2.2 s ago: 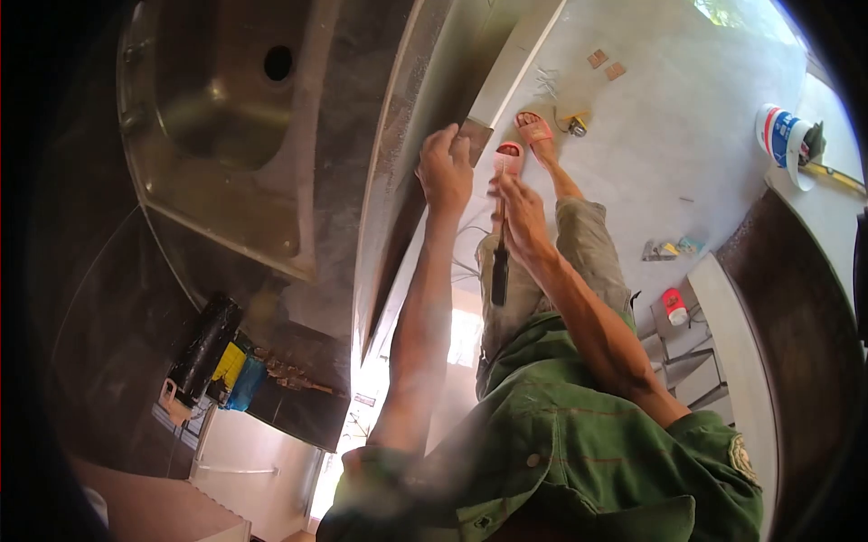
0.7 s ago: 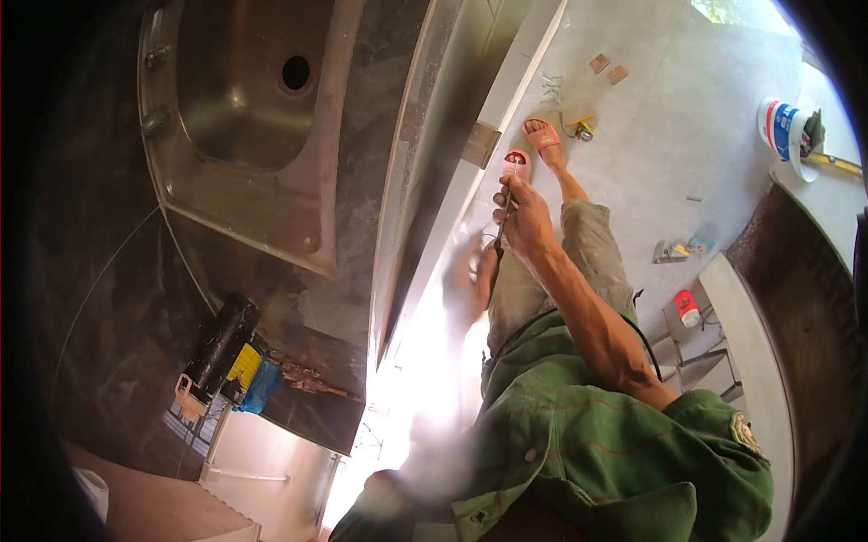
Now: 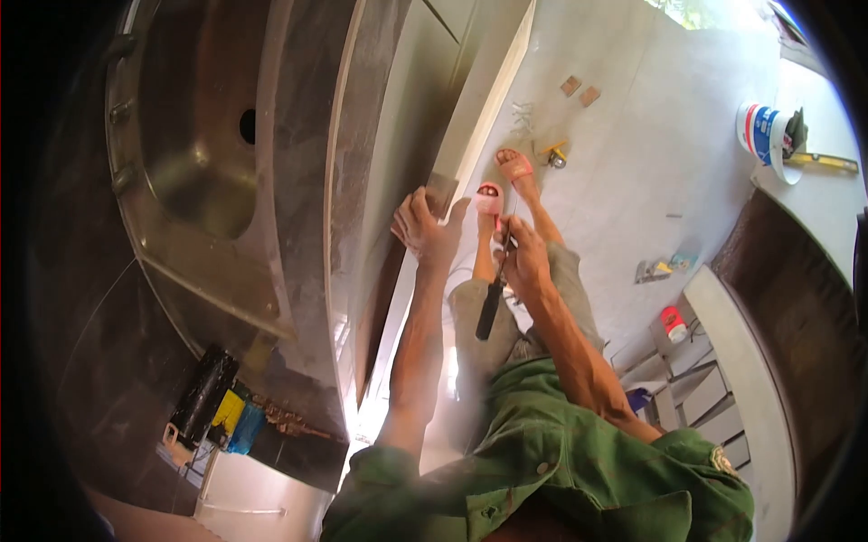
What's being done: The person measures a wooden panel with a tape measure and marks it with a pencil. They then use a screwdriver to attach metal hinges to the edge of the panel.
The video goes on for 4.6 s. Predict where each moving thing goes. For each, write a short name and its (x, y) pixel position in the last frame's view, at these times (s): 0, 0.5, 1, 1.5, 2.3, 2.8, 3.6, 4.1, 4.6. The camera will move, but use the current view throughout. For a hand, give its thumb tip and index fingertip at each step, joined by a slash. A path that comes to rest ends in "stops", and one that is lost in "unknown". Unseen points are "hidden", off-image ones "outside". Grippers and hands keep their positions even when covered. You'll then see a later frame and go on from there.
black-handled screwdriver: (498, 280) (510, 274) (526, 258) (526, 254) (520, 153) (515, 157) (513, 158) (514, 165) (506, 180)
metal hinge: (441, 192) (442, 188) (466, 130) (473, 111) (469, 116) stops
left hand: (467, 201)/(423, 188) (465, 192)/(426, 181) (486, 138)/(448, 124) (497, 119)/(455, 103) (486, 141)/(446, 117) (484, 136)/(450, 112) (485, 133)/(452, 109) (492, 136)/(447, 108) (454, 112)/(447, 105)
right hand: (516, 219)/(505, 222) (522, 217)/(512, 221) (537, 200)/(526, 205) (540, 195)/(529, 199) (513, 103)/(499, 103) (509, 102)/(494, 99) (507, 99)/(493, 97) (511, 109)/(498, 106) (505, 123)/(493, 122)

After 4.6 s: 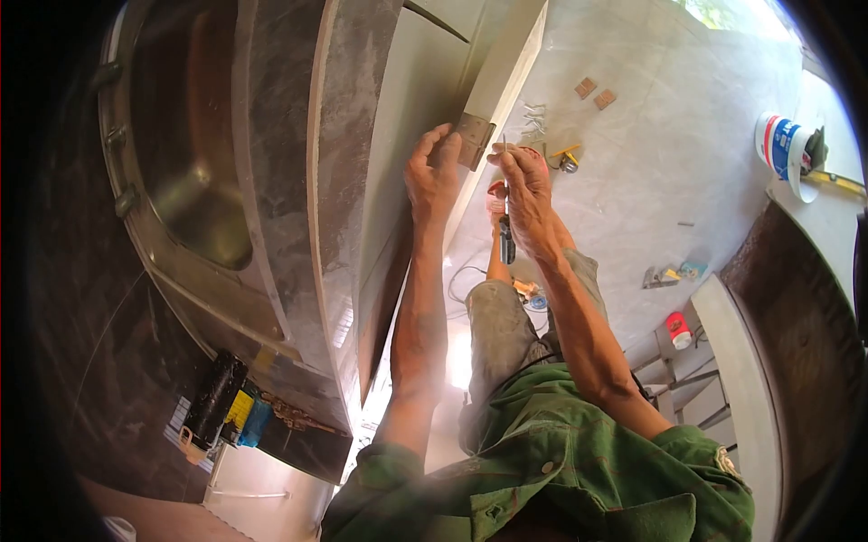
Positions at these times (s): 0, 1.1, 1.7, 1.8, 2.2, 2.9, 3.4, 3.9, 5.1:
black-handled screwdriver: (506, 214) (433, 235) (428, 189) (430, 184) (429, 178) (429, 176) (430, 174) (432, 173) (451, 158)
left hand: (453, 139)/(448, 128) (439, 281)/(417, 261) (425, 216)/(423, 196) (423, 208)/(423, 191) (422, 196)/(422, 182) (424, 194)/(424, 181) (426, 191)/(426, 178) (428, 190)/(427, 174) (502, 189)/(477, 125)
right hand: (507, 155)/(495, 149) (464, 159)/(453, 163) (468, 147)/(452, 146) (471, 144)/(453, 143) (469, 141)/(452, 141) (470, 141)/(453, 141) (470, 142)/(454, 140) (470, 143)/(455, 141) (472, 129)/(478, 141)

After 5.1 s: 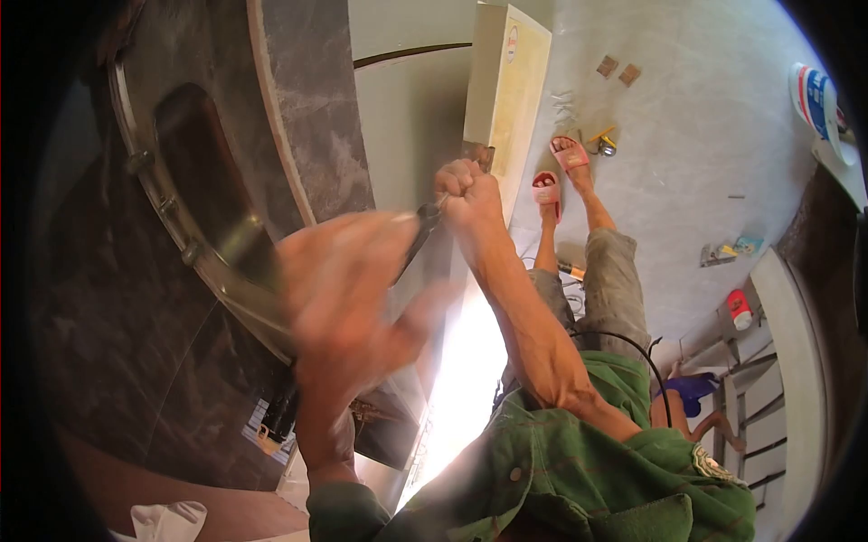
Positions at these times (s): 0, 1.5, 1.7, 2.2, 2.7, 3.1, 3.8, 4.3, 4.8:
left hand: (414, 284)/(387, 242) (427, 211)/(399, 152) (420, 214)/(380, 174) (424, 197)/(437, 220) (459, 203)/(456, 205) (440, 223)/(439, 190) (438, 208)/(434, 209) (446, 225)/(454, 182) (445, 214)/(435, 198)

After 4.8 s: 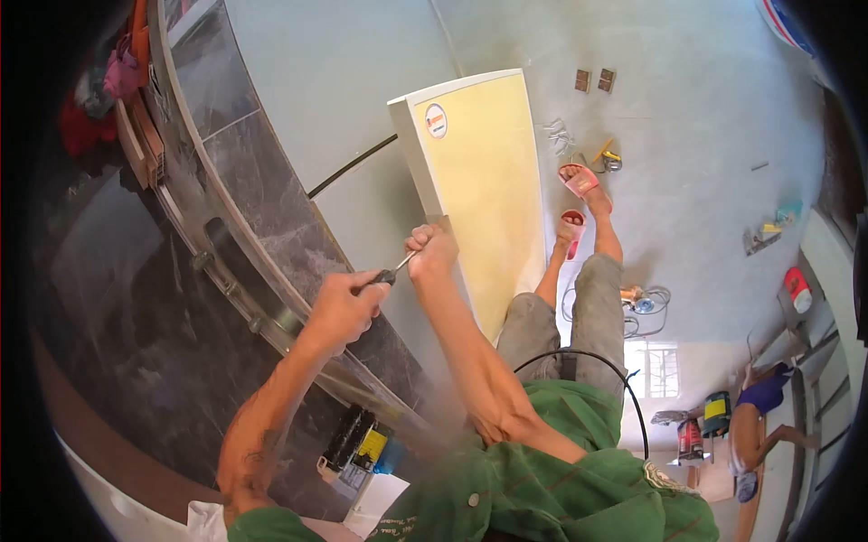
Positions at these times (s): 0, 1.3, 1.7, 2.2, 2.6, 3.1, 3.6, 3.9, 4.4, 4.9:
left hand: (380, 290)/(381, 278) (381, 288)/(383, 271) (382, 297)/(381, 268) (382, 297)/(385, 283) (373, 295)/(382, 280) (385, 302)/(381, 274) (391, 304)/(389, 286) (386, 301)/(389, 280) (396, 306)/(385, 280) (387, 308)/(380, 290)

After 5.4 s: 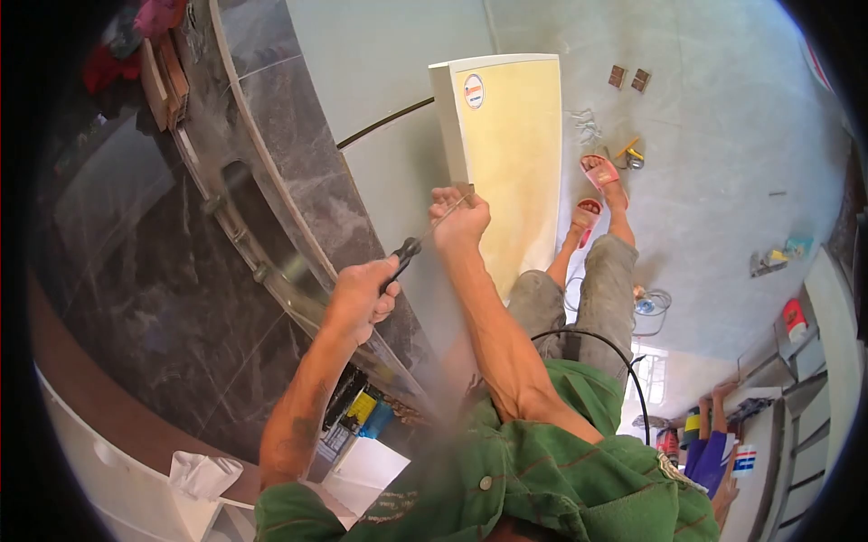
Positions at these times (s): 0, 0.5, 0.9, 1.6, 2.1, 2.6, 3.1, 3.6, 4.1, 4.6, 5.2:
left hand: (398, 269)/(396, 261) (392, 254)/(401, 260) (408, 262)/(405, 254) (400, 260)/(407, 267) (408, 268)/(402, 249) (408, 267)/(405, 250) (409, 260)/(409, 249) (389, 239)/(403, 251) (402, 260)/(392, 252) (387, 260)/(393, 264) (390, 260)/(400, 271)
right hand: (471, 193)/(457, 187) (471, 192)/(458, 187) (473, 193)/(457, 187) (472, 193)/(457, 188) (471, 190)/(456, 186) (471, 191)/(456, 187) (472, 191)/(456, 187) (451, 208)/(437, 218) (440, 211)/(432, 218) stops

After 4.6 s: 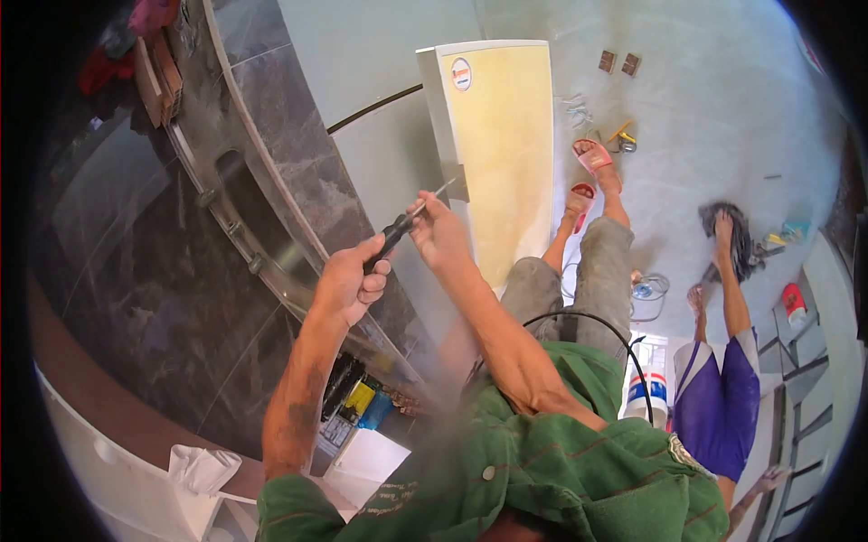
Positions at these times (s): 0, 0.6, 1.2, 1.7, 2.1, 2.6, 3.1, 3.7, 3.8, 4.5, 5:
left hand: (377, 238)/(383, 243) (379, 237)/(390, 249) (392, 248)/(392, 254) (390, 241)/(403, 249) (401, 234)/(392, 234) (406, 236)/(390, 221) (403, 238)/(401, 231) (405, 243)/(404, 227) (401, 235)/(402, 223) (392, 236)/(402, 228) (401, 237)/(401, 221)
right hand: (433, 193)/(423, 196) (431, 193)/(425, 196) (436, 192)/(428, 191) (441, 187)/(433, 188) (430, 187)/(426, 194) (440, 187)/(432, 185) (472, 202)/(456, 211) (699, 182)/(691, 182) (702, 207)/(697, 207) (658, 298)/(653, 295) (665, 294)/(659, 291)

